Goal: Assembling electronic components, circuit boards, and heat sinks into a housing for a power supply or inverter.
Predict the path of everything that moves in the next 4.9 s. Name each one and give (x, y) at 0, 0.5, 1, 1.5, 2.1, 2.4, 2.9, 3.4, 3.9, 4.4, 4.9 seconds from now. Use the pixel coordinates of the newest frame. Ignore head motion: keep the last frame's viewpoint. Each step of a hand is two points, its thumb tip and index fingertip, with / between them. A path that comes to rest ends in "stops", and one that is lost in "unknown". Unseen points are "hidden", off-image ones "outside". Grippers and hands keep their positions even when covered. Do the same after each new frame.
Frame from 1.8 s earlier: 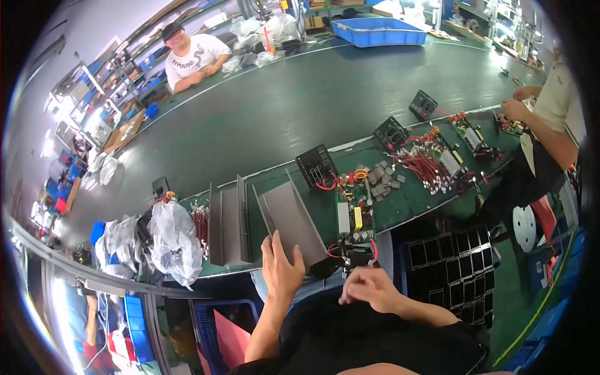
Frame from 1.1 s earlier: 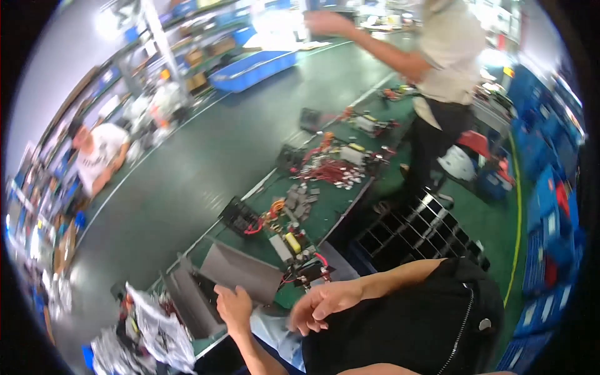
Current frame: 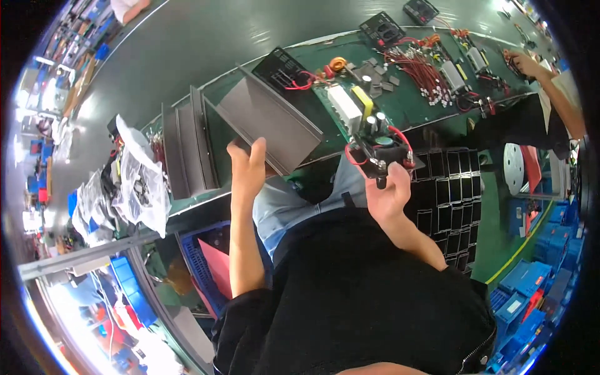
gray U-shaped aluminum housing: (269, 122) (288, 140) (288, 140) (288, 140) (288, 140) (288, 140) (288, 140) (288, 140) (288, 140) (313, 135) (290, 113)
inverter circuit board with fan and end panels: (354, 111) (376, 38) (381, 101) (364, 168) (367, 193) (369, 196) (367, 194) (368, 195) (363, 195) (364, 192) (348, 185)
left hand: (260, 140)/(245, 139) (254, 84)/(220, 72) (249, 148)/(293, 102) (235, 112)/(238, 118) (284, 81)/(279, 91) (276, 88)/(279, 85) (265, 83)/(270, 80) (257, 79)/(259, 87) (231, 82)/(233, 95) (233, 93)/(235, 104) (219, 91)/(217, 103)
right hand: (394, 167)/(387, 143) (452, 143)/(422, 77) (467, 212)/(428, 128) (431, 232)/(411, 168) (416, 261)/(405, 206) (410, 257)/(401, 206) (409, 255)/(398, 212) (408, 257)/(397, 215) (405, 257)/(395, 213) (400, 259)/(384, 217) (393, 253)/(370, 217)

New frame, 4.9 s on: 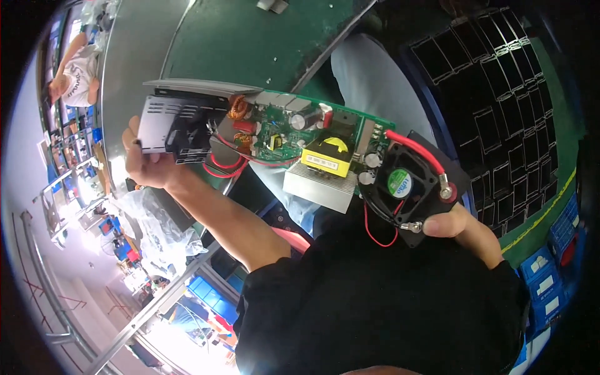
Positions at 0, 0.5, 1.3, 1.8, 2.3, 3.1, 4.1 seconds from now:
gray U-shaped aluminum housing: (197, 108) (193, 106) (192, 102) (181, 108) (166, 103) (194, 84) (134, 107)
inverter circuit board with fan and end panels: (314, 150) (269, 134) (218, 108) (214, 91) (198, 87) (124, 127) (36, 218)
left hand: (130, 148)/(140, 154) (155, 120)/(147, 127) (158, 123)/(145, 124) (146, 131)/(141, 136) (208, 134)/(200, 140) (152, 102)/(144, 108) (147, 104)/(159, 92)
right hand: (430, 228)/(394, 163) (407, 187)/(371, 135) (394, 154)/(363, 116) (391, 138)/(357, 104) (391, 123)/(357, 89) (369, 130)/(353, 121) (245, 83)/(255, 95)

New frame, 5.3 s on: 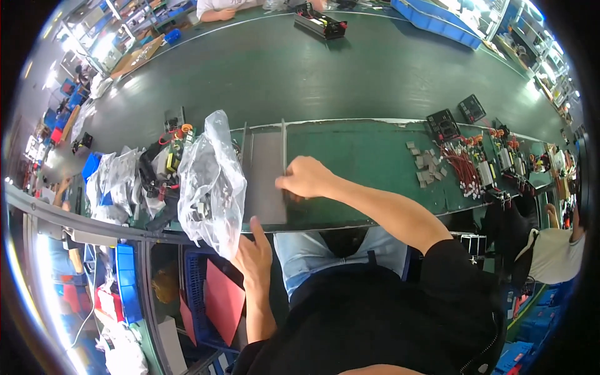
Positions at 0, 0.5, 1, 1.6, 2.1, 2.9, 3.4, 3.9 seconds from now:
gray U-shaped aluminum housing: (265, 175) (337, 176) (361, 157) (383, 158) (347, 146) (268, 179) stops
left hand: (253, 219)/(236, 222) (303, 184)/(299, 171) (336, 175)/(331, 157) (376, 206)/(338, 168) (344, 184)/(316, 158) (260, 165)/(241, 150) (313, 179)/(293, 158) (161, 212)/(163, 214)
right hand: (278, 184)/(299, 192) (343, 184)/(355, 188) (360, 186)/(369, 168) (390, 127)/(400, 115) (369, 189)/(379, 174) (410, 282)/(411, 279) (428, 244)/(429, 240) (354, 231)/(348, 227)

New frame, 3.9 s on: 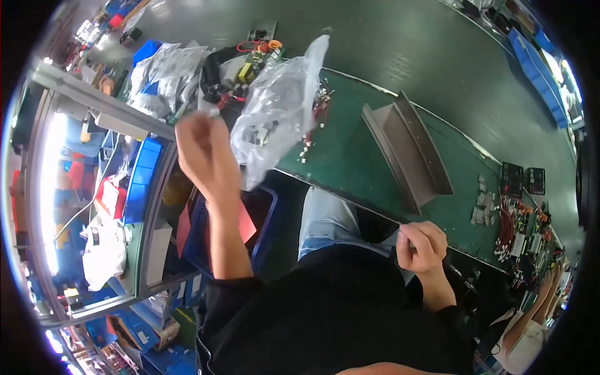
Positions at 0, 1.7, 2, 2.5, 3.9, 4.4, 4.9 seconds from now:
inverter circuit board with fan and end panels: (247, 71) (422, 149) (400, 143) (432, 160) stops
small gray insulating cap: hidden hidden hidden (472, 205) (423, 172) (431, 178) (436, 181)
small gray insulating cap: hidden hidden (487, 218) (489, 224) (449, 190) (442, 184) (442, 184)
left hand: (215, 123)/(215, 125) (372, 112)/(369, 113) (375, 111)/(368, 106) (461, 212)/(468, 209) (423, 174)/(433, 158) (430, 181)/(442, 154) (469, 227)/(474, 220)
right hand: (408, 231)/(408, 227) (469, 220)/(468, 211) (486, 224)/(491, 217) (489, 228)/(491, 223) (444, 200)/(450, 196) (453, 208)/(466, 198) (482, 223)/(485, 220)

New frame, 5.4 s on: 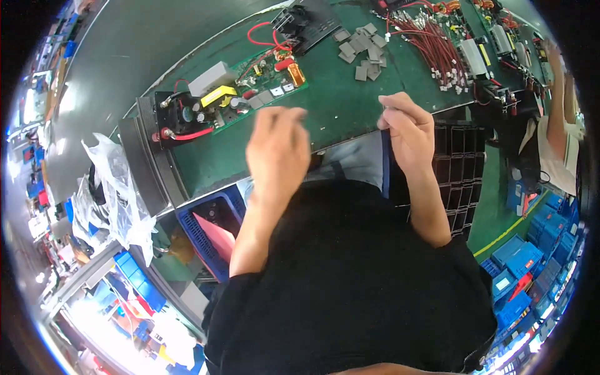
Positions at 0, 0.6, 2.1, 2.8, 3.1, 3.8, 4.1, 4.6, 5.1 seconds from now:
small gray insulating cap: (382, 103) (359, 122) (329, 135) (302, 99) (296, 87) (288, 87) hidden hidden hidden
left hand: (300, 123)/(303, 113) (270, 92)/(267, 87) (273, 108)/(272, 96) (236, 126)/(231, 118) (241, 127)/(234, 118) (218, 83)/(201, 75) (278, 97)/(270, 85) (281, 89)/(271, 73) (287, 88)/(285, 78)
right hand: (390, 113)/(382, 95) (368, 121)/(357, 110) (337, 135)/(320, 116) (316, 102)/(312, 94) (312, 87)/(302, 77) (303, 86)/(294, 70) (307, 85)/(293, 72) (306, 83)/(291, 70) (311, 82)/(303, 62)

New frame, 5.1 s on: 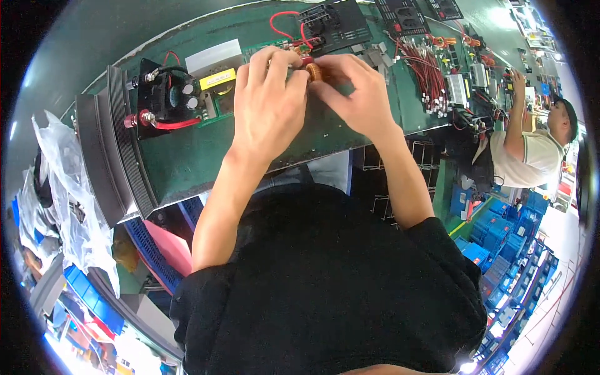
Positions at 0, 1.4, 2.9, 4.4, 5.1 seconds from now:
gray U-shaped aluminum housing: (114, 150) (114, 150) (114, 150) (168, 132) (217, 104)
inverter circuit board with fan and end panels: (227, 82) (227, 82) (234, 77) (290, 55) (382, 65)
left hand: (297, 86)/(301, 74) (289, 84)/(269, 47) (152, 86)/(133, 93) (150, 153)/(143, 152) (238, 122)/(217, 130)
right hand: (321, 84)/(319, 62) (314, 84)/(310, 65) (243, 126)/(229, 132) (332, 83)/(323, 82) (424, 135)/(400, 111)

